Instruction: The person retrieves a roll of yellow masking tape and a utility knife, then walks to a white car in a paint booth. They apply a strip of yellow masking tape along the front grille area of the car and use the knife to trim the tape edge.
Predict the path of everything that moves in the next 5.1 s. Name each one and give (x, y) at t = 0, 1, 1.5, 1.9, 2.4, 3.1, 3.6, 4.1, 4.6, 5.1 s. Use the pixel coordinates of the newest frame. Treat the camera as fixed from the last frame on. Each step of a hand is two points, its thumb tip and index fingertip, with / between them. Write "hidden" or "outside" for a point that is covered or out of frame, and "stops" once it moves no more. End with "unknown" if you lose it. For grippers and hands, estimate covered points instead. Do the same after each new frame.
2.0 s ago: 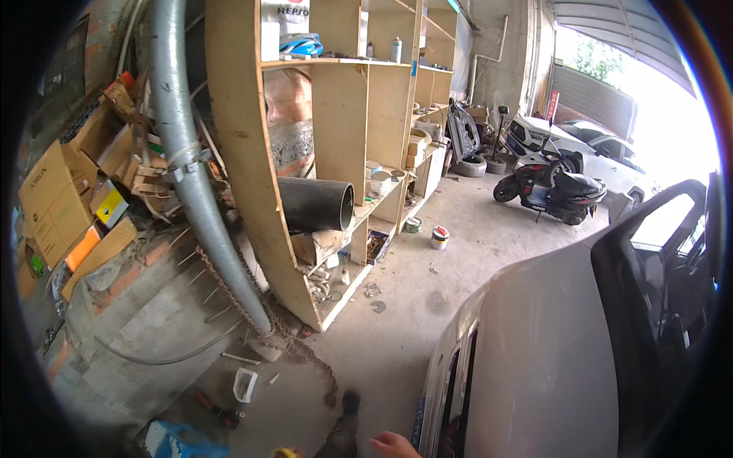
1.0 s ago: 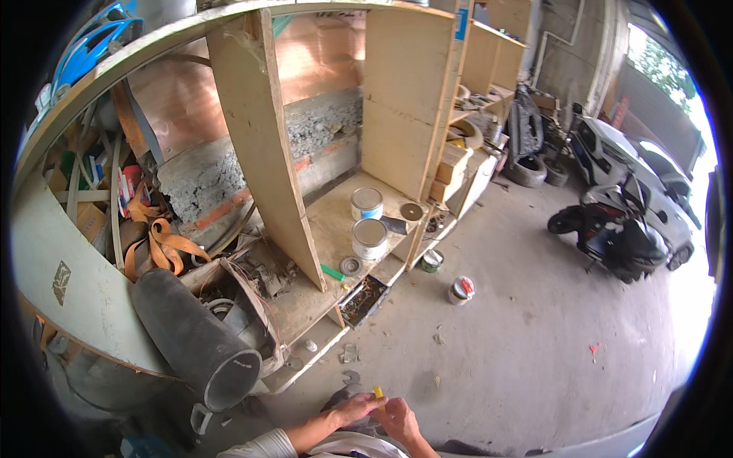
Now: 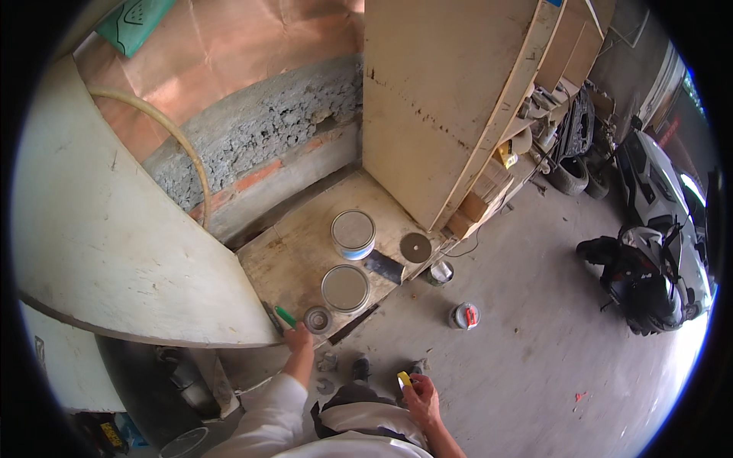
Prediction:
yellow masking tape roll: (404, 381) hidden hidden (446, 410) (460, 414) (456, 382) (451, 354) (453, 386) (444, 404) (452, 376)
green plastic blade case: (285, 316) (481, 370) (472, 400) (471, 415) (471, 423) (463, 366) (430, 351) (454, 365) (445, 376) (437, 370)
small green case cap: hidden hidden hidden hidden hidden (415, 384) (397, 365) (421, 370) (423, 384) (414, 376)
left hand: (302, 322)/(299, 331) (430, 358)/(435, 348) (426, 394)/(420, 388) (432, 411)/(426, 404) (400, 415)/(387, 415) (429, 377)/(429, 366) (419, 360)/(408, 355) (438, 382)/(425, 375) (440, 395)/(426, 384) (437, 379)/(422, 376)
right hand: (404, 387)/(410, 379) (443, 377)/(443, 374) (436, 408)/(441, 403) (438, 425)/(438, 419) (448, 432)/(449, 428) (434, 384)/(432, 378) (457, 372)/(459, 348) (465, 366)/(457, 352) (447, 361)/(444, 363) (433, 402)/(438, 386)

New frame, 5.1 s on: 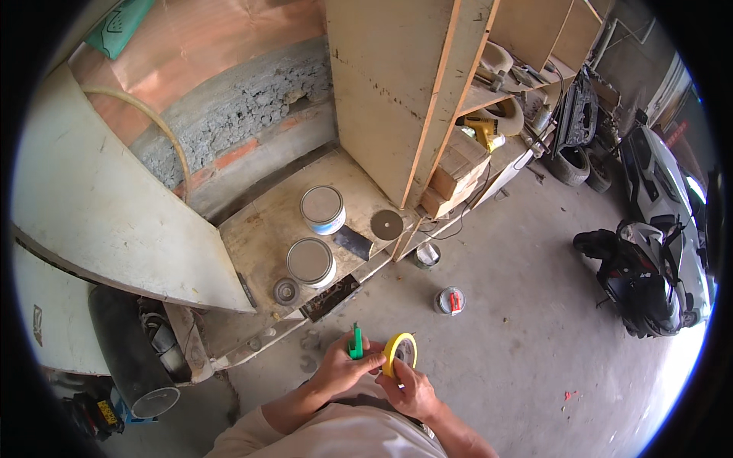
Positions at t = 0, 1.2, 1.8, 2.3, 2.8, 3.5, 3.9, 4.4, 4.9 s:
yellow masking tape roll: (400, 356) (406, 339) (410, 343) (411, 342) (430, 337) (414, 344) (408, 336) stops
green plastic blade case: (357, 341) (375, 343) (375, 344) (378, 350) (376, 350) (381, 362) stops
small green case cap: (353, 349) hidden hidden hidden hidden (368, 373) stops
left hand: (382, 357)/(368, 352) (362, 356)/(364, 336) (362, 358)/(363, 337) (363, 353)/(367, 342) (361, 359)/(365, 343) (384, 369)/(371, 354) stops
right hand: (378, 382)/(385, 365) (397, 358)/(407, 343) (397, 358)/(410, 345) (391, 353)/(412, 349) (400, 347)/(422, 334) (401, 352)/(419, 339) (404, 350)/(414, 338) (402, 350)/(415, 345) (402, 353)/(415, 349)

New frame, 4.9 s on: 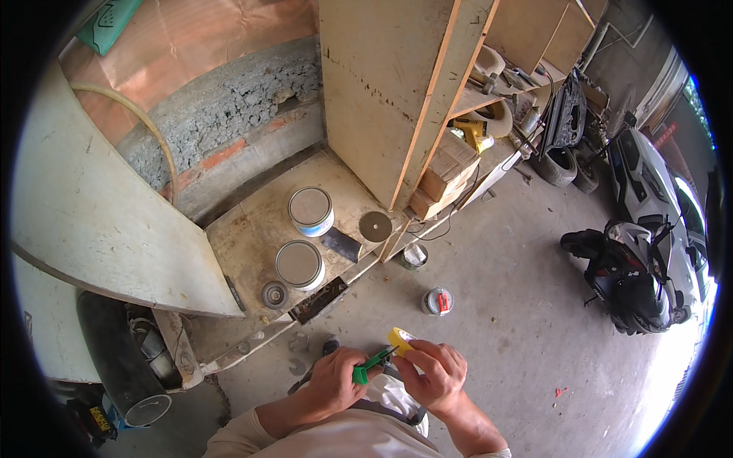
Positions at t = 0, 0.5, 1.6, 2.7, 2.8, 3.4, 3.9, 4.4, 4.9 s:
yellow masking tape roll: (403, 342) (408, 348) (405, 323) (395, 307) (396, 306) (395, 302) (394, 305) (399, 304) (359, 273)
green plastic blade case: (374, 361) (378, 368) (369, 351) (368, 335) (367, 335) (369, 333) (375, 334) (375, 338) (362, 309)
small green case cap: (360, 374) (360, 381) (351, 363) (346, 348) (346, 353) (344, 355) (349, 354) (347, 355) (342, 326)
steel utility knife blade: (391, 350) (393, 357) (391, 339) (383, 322) (386, 321) (389, 322) (392, 321) (395, 322) (355, 301)
left hand: (378, 371)/(362, 359) (383, 381)/(367, 365) (374, 361)/(358, 347) (371, 346)/(360, 327) (370, 345)/(363, 325) (371, 350)/(366, 320) (370, 352)/(376, 331) (369, 355)/(377, 333) (358, 326)/(362, 308)
right hand: (397, 357)/(410, 352) (400, 358)/(417, 350) (392, 347)/(411, 335) (391, 329)/(404, 317) (395, 326)/(404, 317) (396, 316)/(412, 312) (391, 318)/(412, 314) (396, 322)/(410, 311) (362, 297)/(367, 283)

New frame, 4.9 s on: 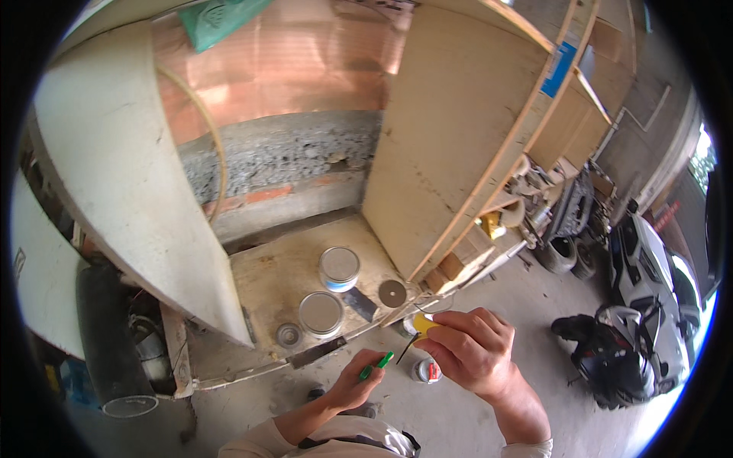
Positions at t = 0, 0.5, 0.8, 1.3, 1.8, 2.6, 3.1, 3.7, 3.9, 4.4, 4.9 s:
yellow masking tape roll: (424, 325) (351, 325) (361, 330) (394, 358) (406, 377) (409, 375) (397, 365) (401, 346) (407, 316) (399, 330) (401, 346)
green plastic blade case: (383, 361) (303, 409) (308, 407) (294, 342) (281, 299) stops
small green case cap: (365, 372) (297, 419) (302, 416) (287, 353) (323, 322) (356, 321) (355, 316) (357, 307) (356, 294) (274, 301) (277, 311)
steel utility knife blade: (408, 347) (364, 314) (353, 305) (359, 305) (359, 305) (362, 311) (365, 306) (370, 300) (372, 298) (327, 303) (287, 305)
left hand: (381, 373)/(385, 359) (307, 413)/(308, 410) (311, 411)/(313, 409) (292, 350)/(288, 345) (329, 318)/(322, 315) (352, 313)/(349, 314) (351, 317)/(349, 312) (358, 309)/(353, 305) (368, 295)/(363, 298) (274, 298)/(270, 298) (272, 312)/(273, 307)
right hand: (419, 343)/(433, 332) (337, 308)/(345, 307) (351, 311)/(358, 311) (400, 343)/(400, 341) (407, 364)/(404, 365) (414, 370)/(410, 373) (402, 363)/(399, 366) (401, 348)/(402, 346) (400, 326)/(400, 318) (398, 334)/(398, 329) (400, 348)/(400, 343)

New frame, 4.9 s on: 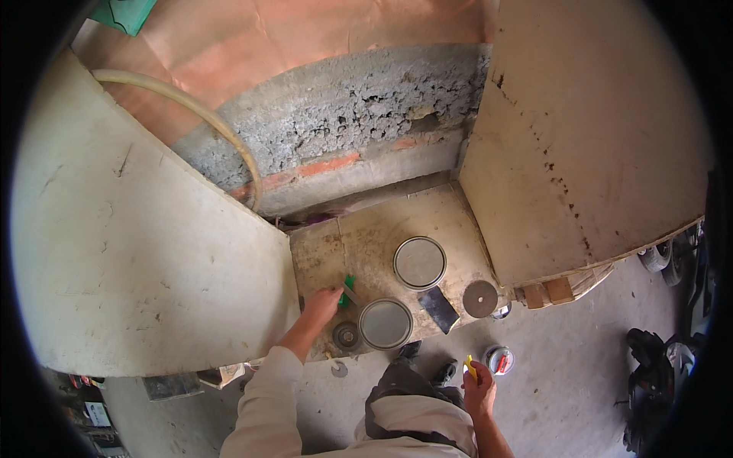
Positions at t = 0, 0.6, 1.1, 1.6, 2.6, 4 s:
yellow masking tape roll: (471, 370) (467, 371) (448, 321) (411, 307) (394, 312) (374, 311)
small green case cap: (341, 300) (344, 299) (347, 297) (369, 328) (359, 334) (340, 330)
steel utility knife blade: (353, 297) (361, 293) (369, 288) (391, 324) (377, 331) (359, 326)
left hand: (335, 301)/(337, 294) (341, 299)/(341, 298) (365, 305)/(365, 305) (397, 338)/(396, 330) (386, 345)/(385, 337) (364, 335)/(360, 335)
right hand: (468, 374)/(471, 365) (464, 375)/(467, 368) (435, 342)/(440, 332) (400, 334)/(403, 318) (390, 337)/(391, 324) (372, 330)/(374, 324)

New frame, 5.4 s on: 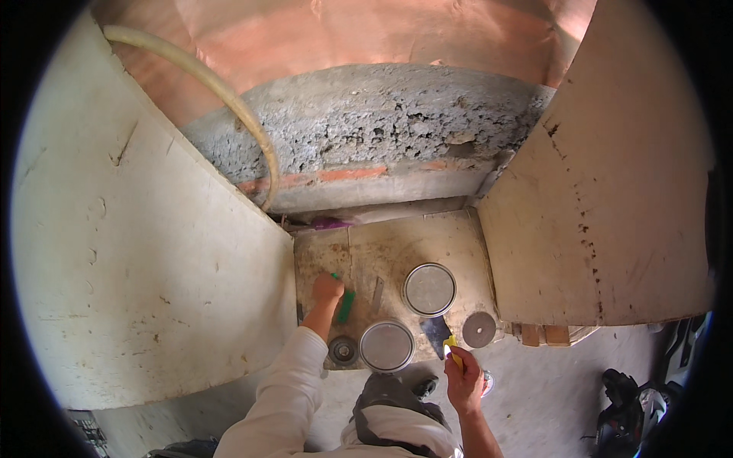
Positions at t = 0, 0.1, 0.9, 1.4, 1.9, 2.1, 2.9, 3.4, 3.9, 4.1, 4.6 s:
yellow masking tape roll: (452, 353) (453, 353) (494, 358) (505, 369) (496, 374) (503, 373) (500, 391) (500, 383) (498, 395) (502, 387) (498, 391)
small green case cap: (334, 277) (333, 275) (429, 327) (453, 352) (464, 367) (469, 381) (469, 377) (464, 385) (462, 376) (468, 386) (467, 388)
steel utility knife blade: (340, 275) (339, 272) (454, 335) (475, 353) (482, 369) (495, 377) (469, 410) (497, 386) (483, 384) (494, 380) (483, 370)
left hand: (340, 280)/(332, 283) (339, 283)/(331, 284) (450, 349)/(443, 343) (471, 369)/(468, 358) (481, 385)/(475, 375) (493, 381)/(492, 372) (482, 392)/(478, 386) (483, 397)/(483, 388) (480, 393)/(473, 386) (486, 388)/(494, 375) (467, 388)/(489, 375)
right hand: (448, 363)/(450, 353) (448, 363)/(450, 354) (478, 376)/(497, 357) (496, 378)/(514, 361) (498, 380)/(500, 370) (506, 378)/(509, 370) (498, 396)/(504, 382) (496, 391)/(500, 380) (493, 403)/(496, 390) (497, 394)/(500, 385) (492, 400)/(510, 379)

